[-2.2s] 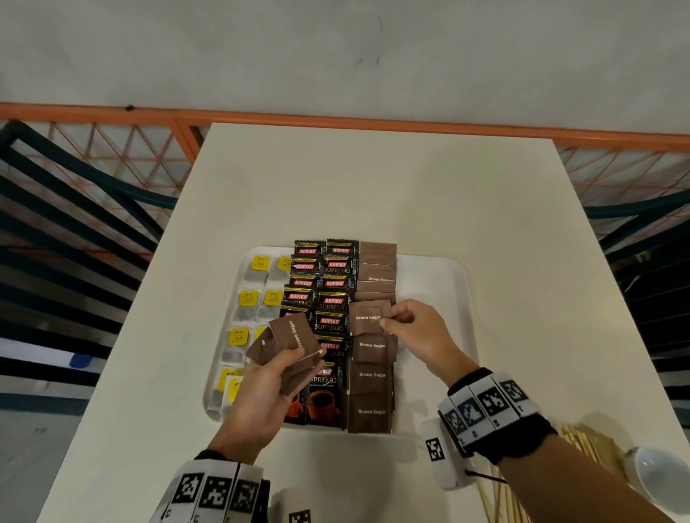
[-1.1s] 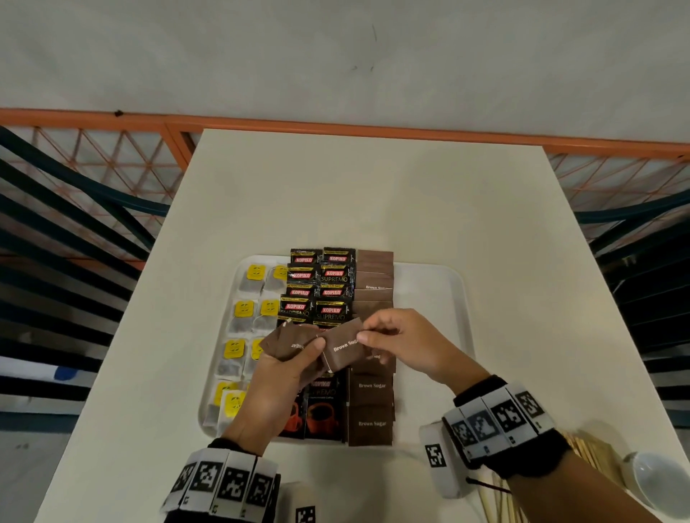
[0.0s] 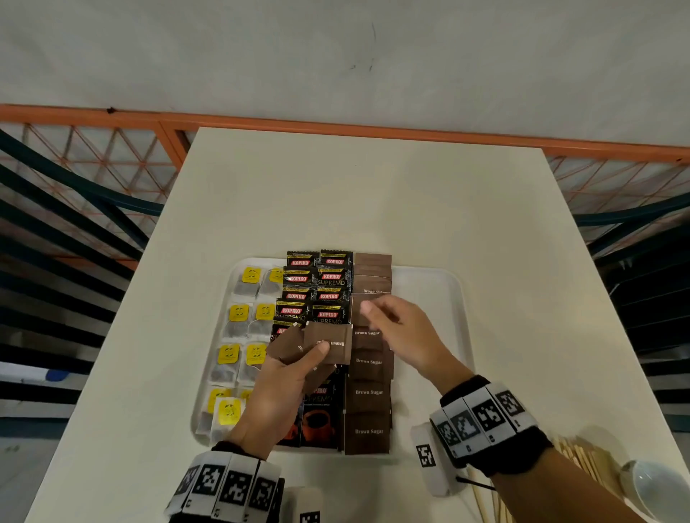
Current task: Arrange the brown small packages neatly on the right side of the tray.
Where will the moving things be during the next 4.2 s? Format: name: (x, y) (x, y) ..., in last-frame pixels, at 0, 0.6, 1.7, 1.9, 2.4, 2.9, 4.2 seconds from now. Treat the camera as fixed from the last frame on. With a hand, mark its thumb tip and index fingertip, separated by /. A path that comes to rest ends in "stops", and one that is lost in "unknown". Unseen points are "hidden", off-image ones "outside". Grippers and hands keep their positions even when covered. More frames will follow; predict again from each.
stack of brown sugar packets: (303, 347) (287, 340) (299, 344) (305, 341) (281, 337) (281, 338) hidden
brown sugar packet: (331, 343) (331, 340) (369, 294) stops
brown sugar packet: hidden hidden hidden hidden (326, 339) (346, 296) (370, 286)
left hand: (325, 345)/(329, 329) (314, 334)/(314, 322) (313, 338)/(312, 317) (321, 340)/(324, 320) (318, 335)/(322, 324) (295, 321)/(310, 321) (297, 332)/(304, 320)
right hand: (365, 303)/(365, 310) (351, 357)/(340, 346) (382, 291)/(397, 271) (384, 288)/(398, 270) (333, 332)/(324, 320) (357, 294)/(361, 291) (320, 330)/(310, 312)

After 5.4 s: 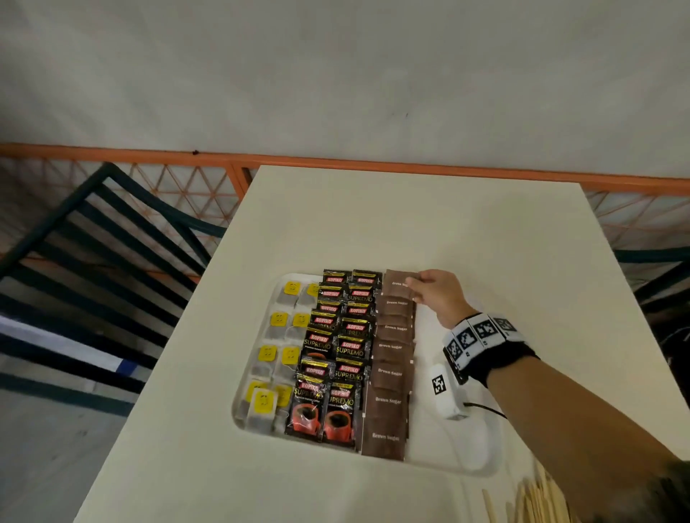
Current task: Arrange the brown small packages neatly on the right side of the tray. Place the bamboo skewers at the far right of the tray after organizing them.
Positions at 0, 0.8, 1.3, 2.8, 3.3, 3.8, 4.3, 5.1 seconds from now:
bundle of bamboo skewers: (539, 498) (539, 498) hidden hidden outside outside outside (578, 518)
single bamboo skewer: hidden (503, 516) (503, 516) (503, 516) (503, 516) outside outside hidden

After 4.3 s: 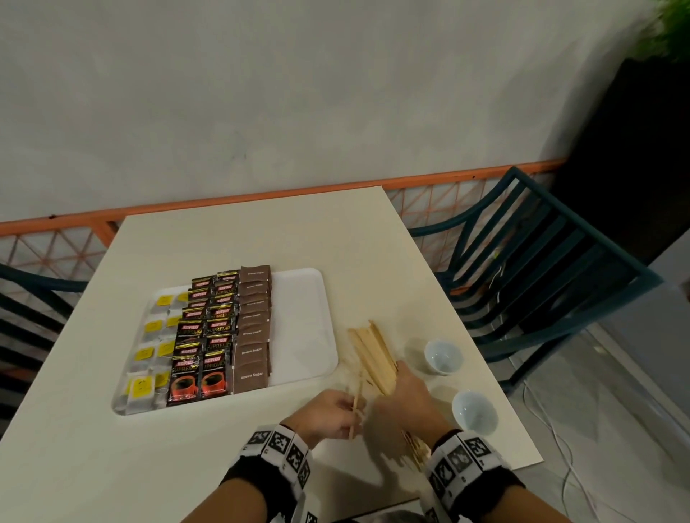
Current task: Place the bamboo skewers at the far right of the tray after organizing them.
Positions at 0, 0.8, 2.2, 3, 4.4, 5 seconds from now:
bundle of bamboo skewers: (386, 380) (342, 343) (339, 281) (309, 344) (321, 364) hidden
left hand: (359, 425)/(369, 415) (362, 319)/(355, 316) (297, 318)/(341, 351) (344, 361)/(312, 309) (335, 347)/(343, 333) (332, 350)/(341, 338)
right hand: (372, 396)/(380, 375) (335, 373)/(331, 336) (308, 295)/(316, 295) (295, 366)/(290, 346) (301, 371)/(299, 364) (310, 353)/(315, 358)

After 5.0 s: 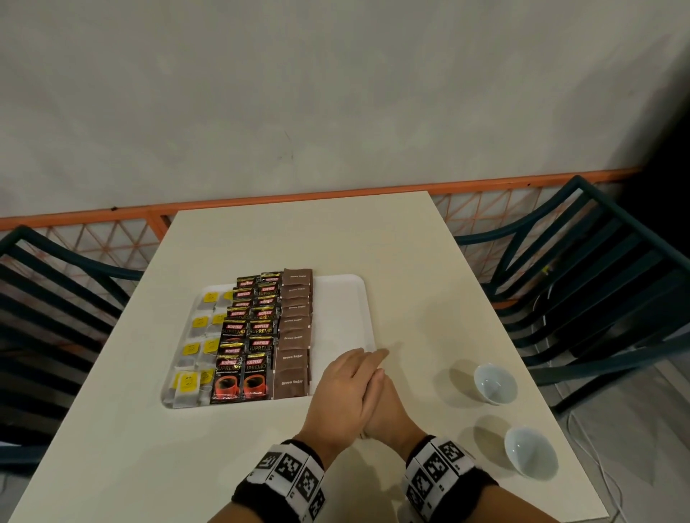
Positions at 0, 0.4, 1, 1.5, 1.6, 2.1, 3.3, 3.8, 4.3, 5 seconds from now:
bundle of bamboo skewers: hidden hidden (366, 376) (353, 340) (352, 340) (358, 373) (350, 344) stops
left hand: (380, 371)/(388, 357) (379, 391)/(388, 372) (323, 333)/(332, 318) (327, 348)/(353, 346) (327, 350)/(353, 349) (377, 422)/(356, 365) (328, 311)/(340, 315) (324, 316)/(333, 308) (359, 398)/(365, 358) (348, 370)/(340, 329)
right hand: (355, 368)/(358, 372) (359, 388)/(355, 378) (336, 375)/(340, 373) (315, 341)/(321, 333) (315, 341)/(321, 332) (328, 370)/(329, 360) (333, 317)/(331, 322) (353, 319)/(352, 324) (333, 290)/(319, 285) (349, 273)/(342, 267)

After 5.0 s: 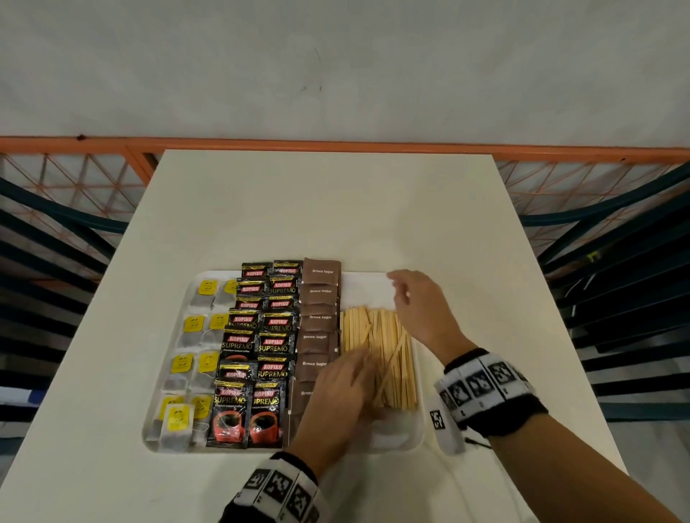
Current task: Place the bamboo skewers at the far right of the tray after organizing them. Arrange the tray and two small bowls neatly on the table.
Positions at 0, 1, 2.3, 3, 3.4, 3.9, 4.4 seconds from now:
bundle of bamboo skewers: (378, 356) (332, 237) stops
white tray with packets: (287, 357) (294, 359) (272, 270) (266, 236) stops
left hand: (384, 419)/(378, 362) (209, 450)/(181, 403) (153, 348)/(144, 319) (157, 303)/(162, 277) (177, 335)/(185, 309) (443, 451)/(463, 443) (604, 514)/(607, 460)
right hand: (397, 286)/(385, 272) (377, 453)/(404, 418) (352, 334)/(380, 302) (341, 289)/(368, 266) (356, 336)/(368, 315) outside/(530, 520) outside

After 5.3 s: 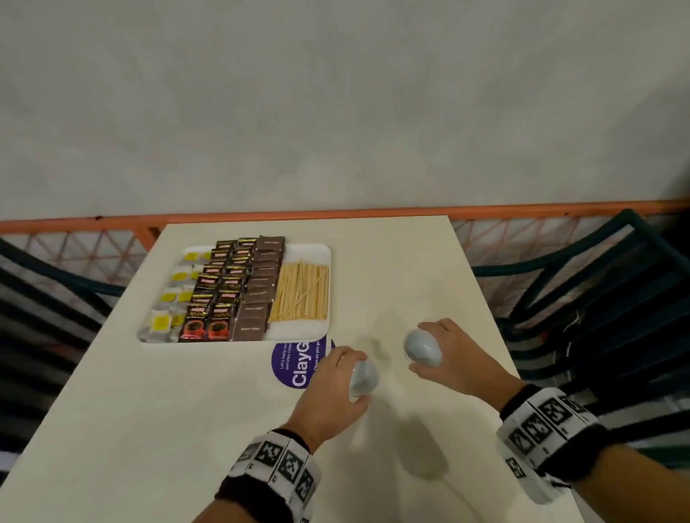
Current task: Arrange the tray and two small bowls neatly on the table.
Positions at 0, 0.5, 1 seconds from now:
small pale blue bowl: (362, 377) (353, 330) (354, 311)
small pale blue bowl: (424, 347) (366, 284) (348, 263)
left hand: (374, 395)/(371, 355) (358, 335)/(350, 303) (356, 309)/(343, 279)
right hand: (411, 375)/(419, 330) (357, 302)/(369, 270) (341, 279)/(351, 249)

